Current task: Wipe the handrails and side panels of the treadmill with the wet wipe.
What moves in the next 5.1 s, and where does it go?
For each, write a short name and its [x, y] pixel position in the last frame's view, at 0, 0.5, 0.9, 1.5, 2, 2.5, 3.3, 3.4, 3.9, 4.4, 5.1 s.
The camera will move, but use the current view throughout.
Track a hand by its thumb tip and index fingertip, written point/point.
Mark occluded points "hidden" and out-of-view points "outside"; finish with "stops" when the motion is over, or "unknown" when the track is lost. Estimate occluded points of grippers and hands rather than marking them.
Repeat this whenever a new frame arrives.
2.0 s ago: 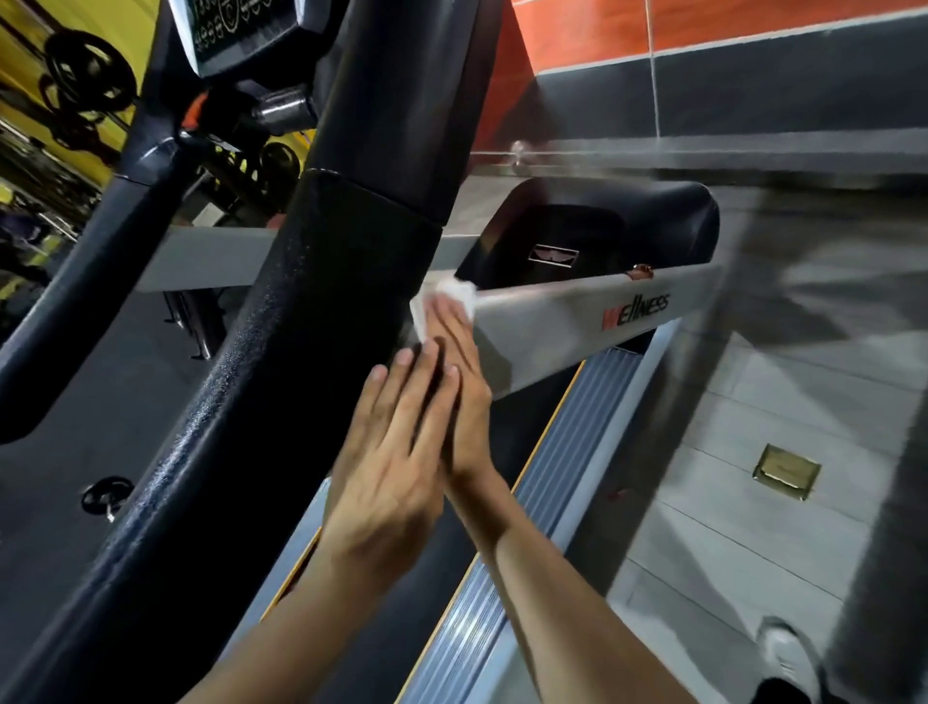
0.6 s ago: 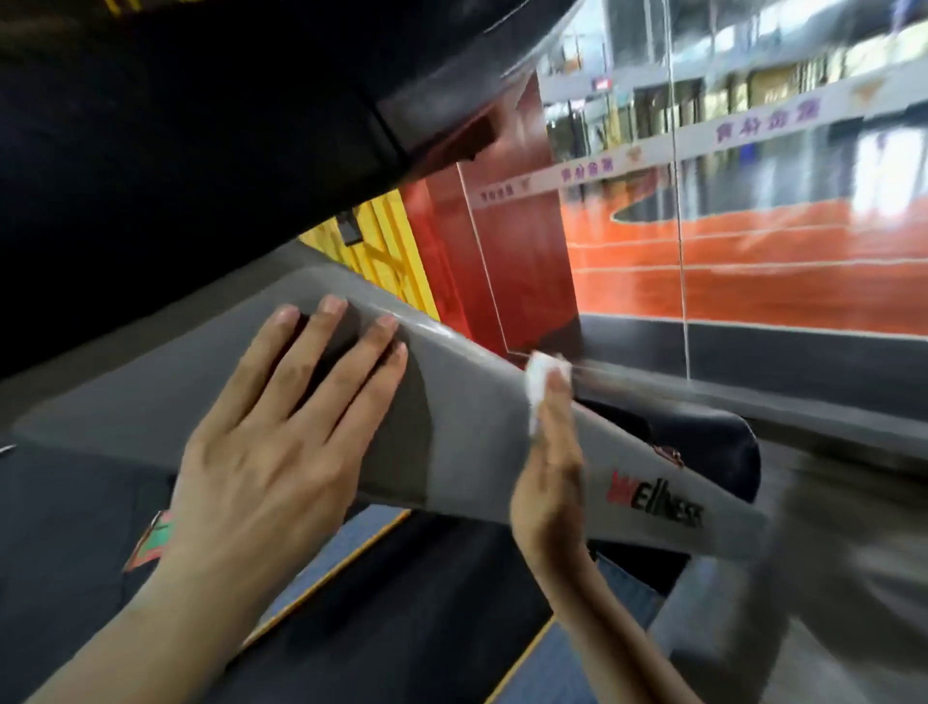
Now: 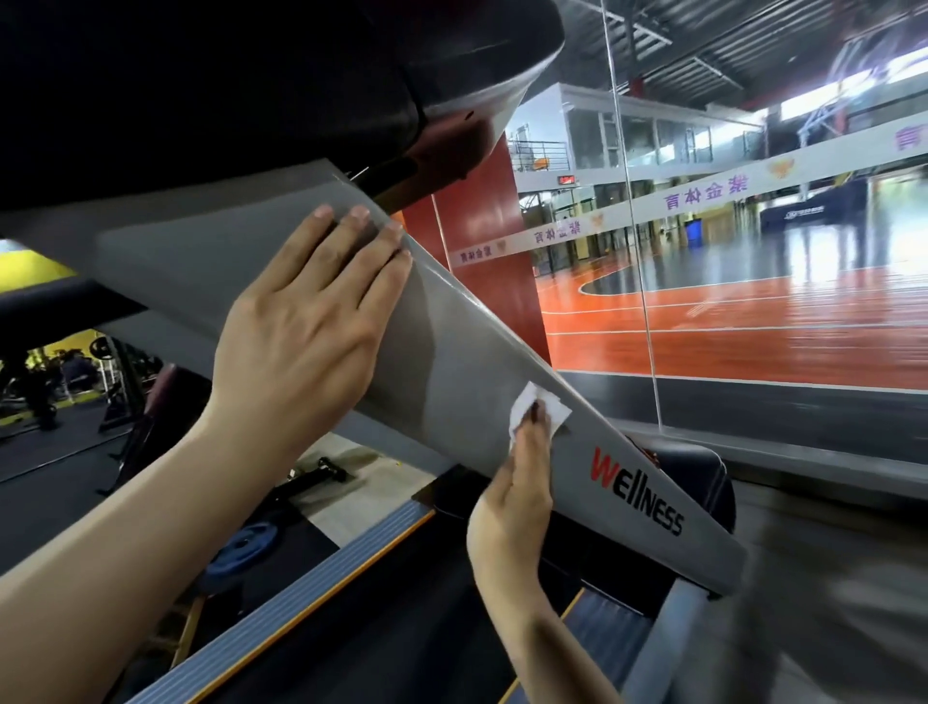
white wet wipe: [536, 408] [520, 429] [504, 373] [581, 408] [577, 396] [609, 416] [561, 435] [558, 448] [564, 431] [576, 382] [608, 429]
left hand: [356, 275]/[381, 225] [358, 275]/[380, 237] [361, 277]/[375, 240] [483, 362]/[483, 330] [509, 369]/[508, 352] [531, 386]/[537, 358] [532, 386]/[533, 358] [533, 386]/[532, 358] [543, 387]/[538, 359] [541, 388]/[532, 369] [608, 429]/[598, 411]
right hand: [520, 462]/[542, 404] [499, 476]/[516, 426] [493, 434]/[502, 375] [565, 446]/[580, 398] [597, 408]/[578, 414] [608, 457]/[613, 414] [546, 481]/[557, 434] [556, 495]/[558, 451] [544, 475]/[558, 430] [590, 419]/[586, 387] [633, 450]/[610, 424]

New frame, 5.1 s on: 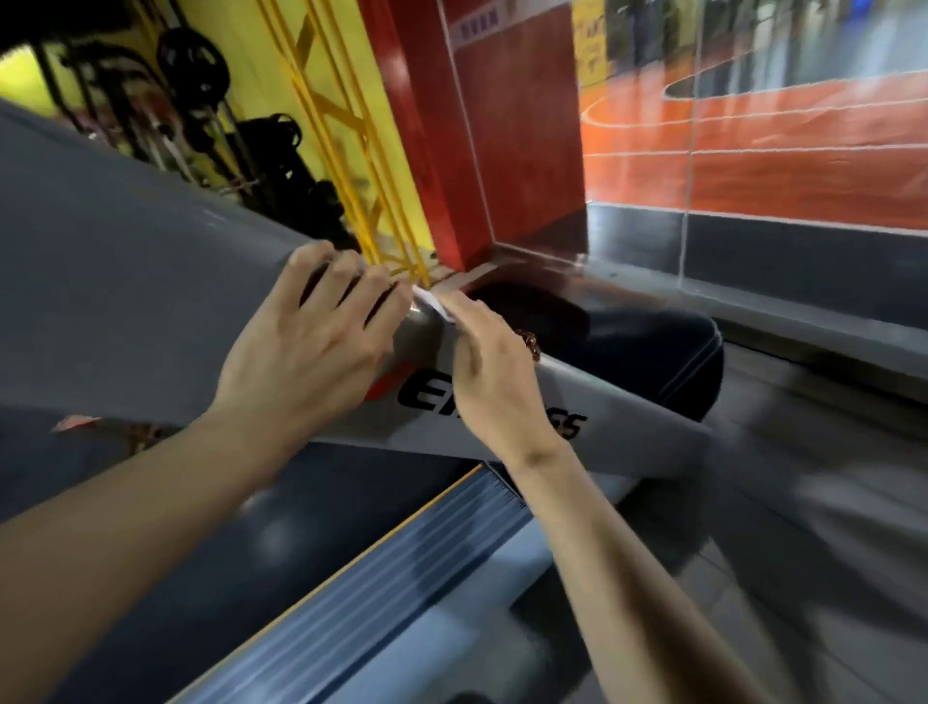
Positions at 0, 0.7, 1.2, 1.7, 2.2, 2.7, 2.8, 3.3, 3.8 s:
white wet wipe: [431, 302] [542, 343] [421, 344] [384, 396] [449, 384] [498, 378] [509, 382] [536, 359] [551, 386]
left hand: [371, 310]/[378, 275] [380, 311]/[383, 268] [362, 301]/[379, 269] [385, 302]/[384, 278] [430, 318]/[440, 291] [462, 345]/[474, 317] [462, 345]/[473, 315] [475, 339]/[480, 321] [487, 340]/[479, 320]
right hand: [467, 337]/[439, 294] [554, 378]/[541, 335] [375, 390]/[361, 347] [364, 452]/[355, 405] [426, 437]/[416, 392] [482, 419]/[493, 376] [497, 418]/[504, 377] [520, 397]/[531, 364] [533, 428]/[547, 390]

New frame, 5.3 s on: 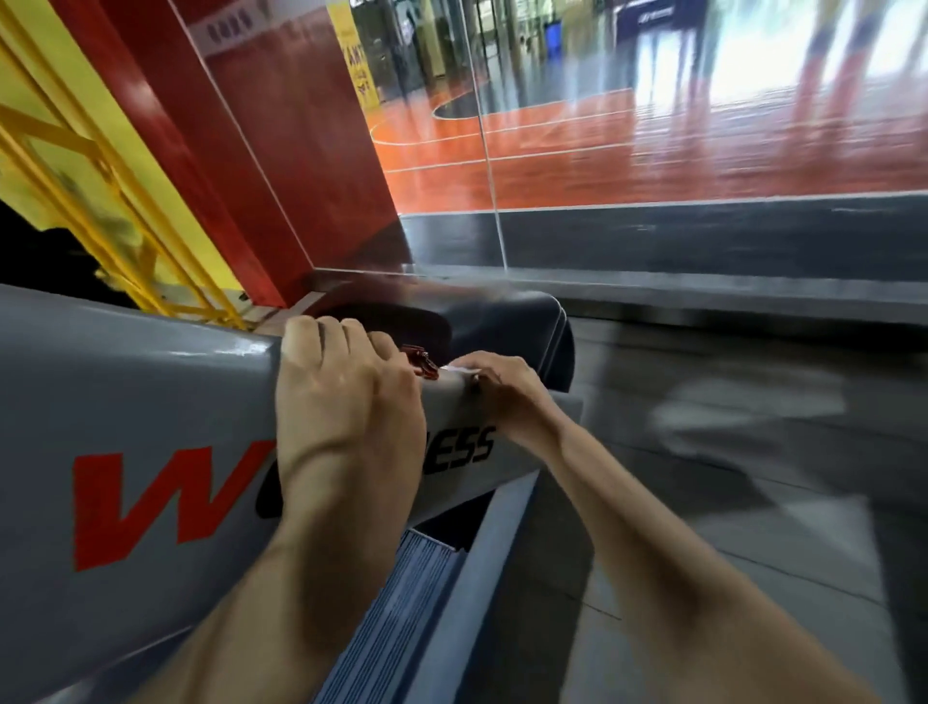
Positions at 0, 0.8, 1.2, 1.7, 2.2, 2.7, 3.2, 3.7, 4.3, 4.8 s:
white wet wipe: [458, 372] [503, 379] [520, 376] [520, 415] [532, 449] [495, 374] [527, 378] [548, 381] [576, 388] [584, 393]
left hand: [398, 353]/[365, 364] [449, 389]/[446, 374] [463, 403]/[460, 380] [486, 369]/[457, 387] [484, 375]/[445, 399] [494, 368]/[457, 390] [511, 392]/[498, 378] [530, 404]/[517, 388] [553, 409]/[538, 389] [556, 406]/[541, 387]
right hand: [475, 372]/[444, 374] [523, 381]/[494, 379] [538, 388]/[510, 374] [510, 464]/[517, 420] [517, 491]/[529, 451] [520, 392]/[496, 371] [497, 377]/[474, 381] [569, 404]/[551, 381] [588, 399]/[575, 388] [586, 413]/[585, 395]

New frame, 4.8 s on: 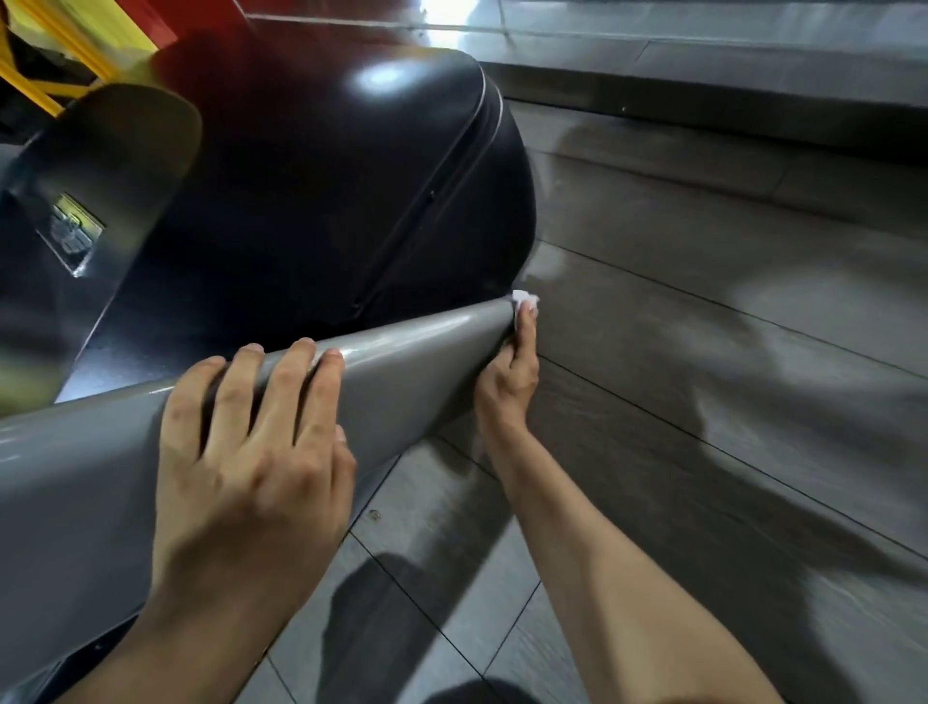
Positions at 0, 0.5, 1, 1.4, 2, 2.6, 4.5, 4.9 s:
white wet wipe: [523, 303] [520, 327] [505, 366] [370, 396] [5, 394] outside [461, 403] [493, 308]
left hand: [312, 417]/[299, 353] [313, 421]/[301, 353] [307, 433]/[301, 356] [211, 475]/[211, 374] outside outside unknown
right hand: [517, 346]/[528, 305] [501, 367]/[520, 325] [482, 395]/[508, 360] [332, 466]/[365, 392] [115, 452]/[75, 390] outside [437, 427]/[464, 397] [506, 343]/[487, 300]

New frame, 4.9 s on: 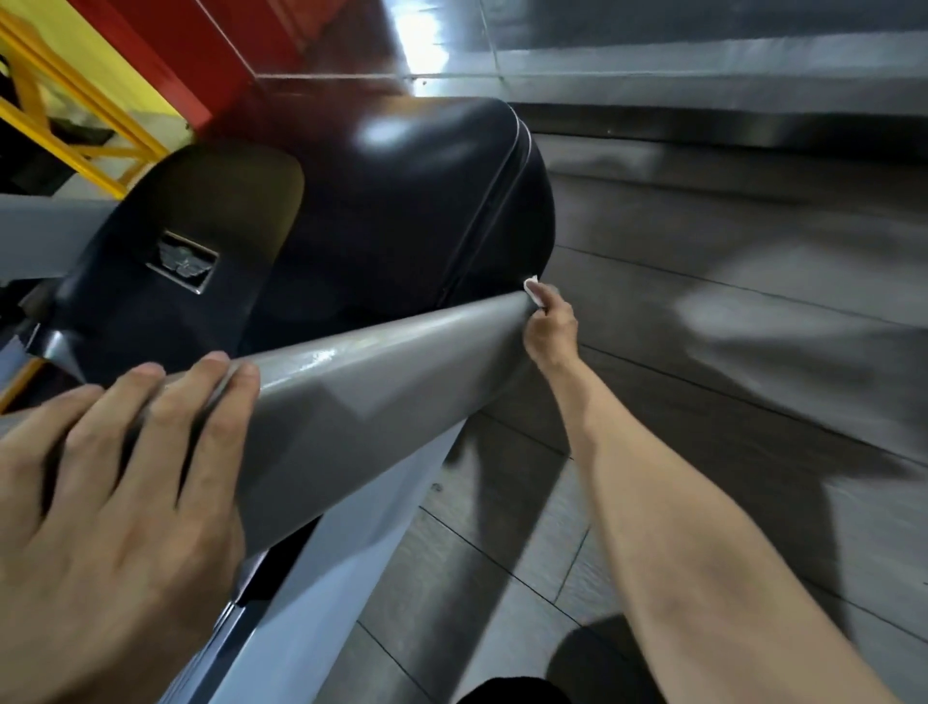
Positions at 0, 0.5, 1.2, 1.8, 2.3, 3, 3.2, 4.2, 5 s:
white wet wipe: [534, 290] [484, 299] [430, 310] [514, 289] [545, 309] [430, 373] [387, 398] [364, 438] outside
left hand: [212, 457]/[208, 354] [184, 458]/[201, 362] [2, 521]/outside [293, 387]/[284, 332] [297, 381]/[288, 328] [180, 528]/[204, 414] [202, 509]/[225, 400] [153, 560]/[187, 422] outside
right hand: [547, 316]/[527, 286] [500, 330]/[471, 300] [451, 359]/[408, 314] [526, 320]/[498, 291] [531, 342]/[539, 303] [407, 433]/[425, 374] [359, 462]/[370, 406] [323, 494]/[347, 436] outside

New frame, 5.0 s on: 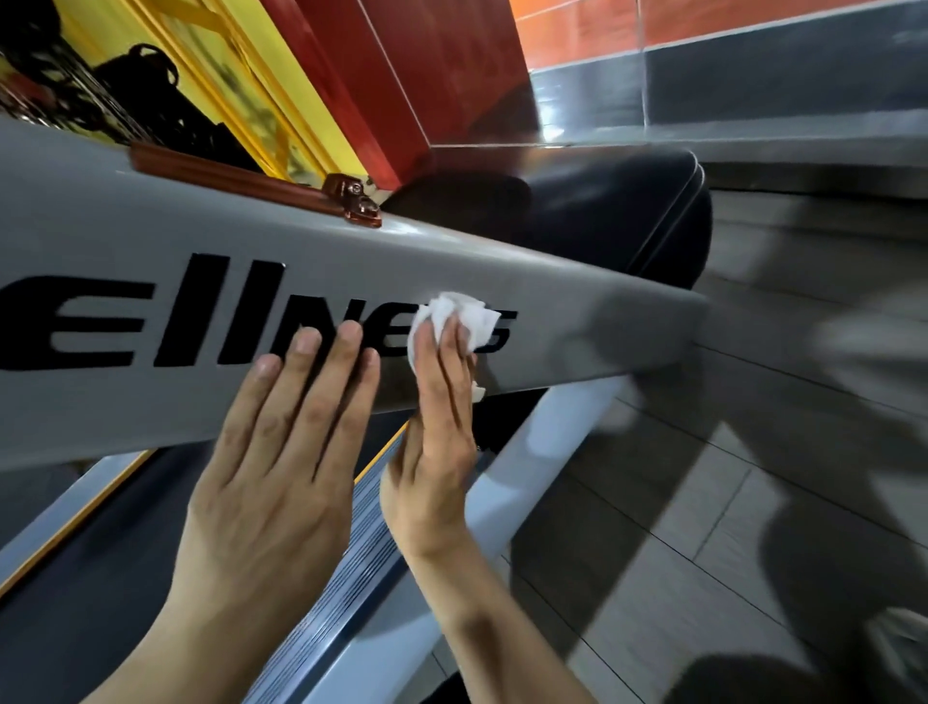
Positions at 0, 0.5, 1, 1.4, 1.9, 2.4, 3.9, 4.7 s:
white wet wipe: [452, 325] [617, 329] [588, 259] [633, 277] [715, 167] outside outside outside
left hand: [314, 432]/[348, 337] [364, 419]/[384, 332] [465, 390]/[488, 309] [559, 327]/[559, 276] [598, 254]/[588, 266] outside outside outside
right hand: [428, 404]/[428, 342] [596, 357]/[612, 321] [613, 288]/[582, 260] [613, 282]/[607, 280] [744, 188]/[698, 164] outside outside outside

